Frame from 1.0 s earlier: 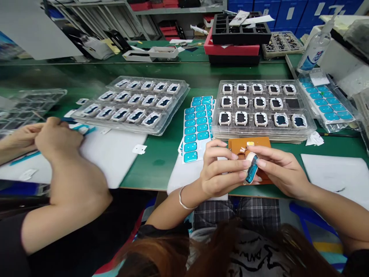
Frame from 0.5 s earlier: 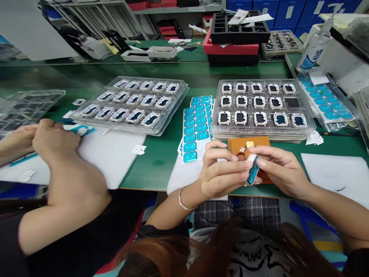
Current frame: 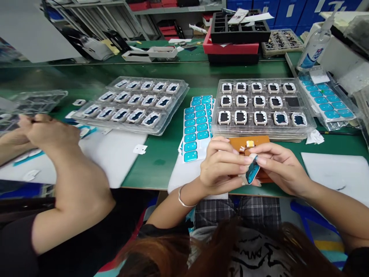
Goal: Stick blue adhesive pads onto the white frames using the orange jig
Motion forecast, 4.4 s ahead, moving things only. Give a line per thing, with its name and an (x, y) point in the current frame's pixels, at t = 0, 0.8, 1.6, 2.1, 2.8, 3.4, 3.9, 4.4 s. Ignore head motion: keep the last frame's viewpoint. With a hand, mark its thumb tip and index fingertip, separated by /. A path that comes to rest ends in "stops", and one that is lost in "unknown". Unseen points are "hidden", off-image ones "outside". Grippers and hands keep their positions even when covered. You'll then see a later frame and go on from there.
white frame with blue pad: (253, 169) (250, 168) (250, 165) (252, 170) (246, 158) (254, 160) (257, 164) (258, 165)
left hand: (255, 177)/(243, 174) (258, 188)/(245, 165) (255, 186)/(253, 156) (258, 188)/(260, 164) (244, 175)/(246, 141) (256, 182)/(257, 148) (258, 182)/(266, 151) (258, 177)/(267, 151)
right hand: (256, 160)/(250, 154) (253, 175)/(253, 155) (256, 168)/(254, 153) (254, 174)/(254, 159) (259, 159)/(255, 157) (255, 170)/(256, 149) (254, 176)/(258, 158) (251, 175)/(261, 160)

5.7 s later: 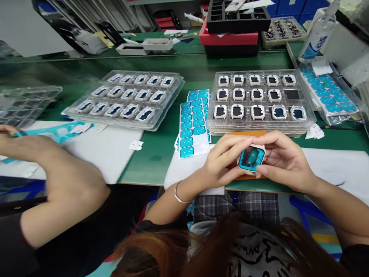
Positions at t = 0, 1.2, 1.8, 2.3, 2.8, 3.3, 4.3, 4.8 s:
white frame with blue pad: (251, 158) (255, 167) (256, 160) (247, 153) (296, 93) (295, 94) stops
white frame: (274, 95) (274, 95) (274, 95) (274, 95) (274, 95) (272, 98) (255, 135) (261, 145)
left hand: (254, 175)/(255, 138) (251, 174)/(259, 161) (254, 171)/(250, 165) (249, 160)/(245, 157) (190, 107)/(194, 112) (208, 136)/(196, 130) (210, 141)/(197, 132) (209, 141)/(197, 132)
right hand: (255, 171)/(255, 148) (261, 181)/(262, 165) (259, 172)/(261, 154) (246, 169)/(253, 146) (289, 90)/(298, 86) (278, 103)/(275, 101) (276, 129)/(268, 128) (271, 143)/(269, 140)

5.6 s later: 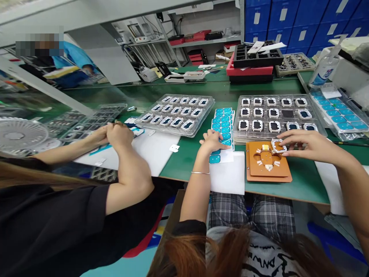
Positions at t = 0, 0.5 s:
blue adhesive pad: (227, 142) (236, 132)
left hand: (231, 148)/(221, 142) (233, 133)/(231, 132)

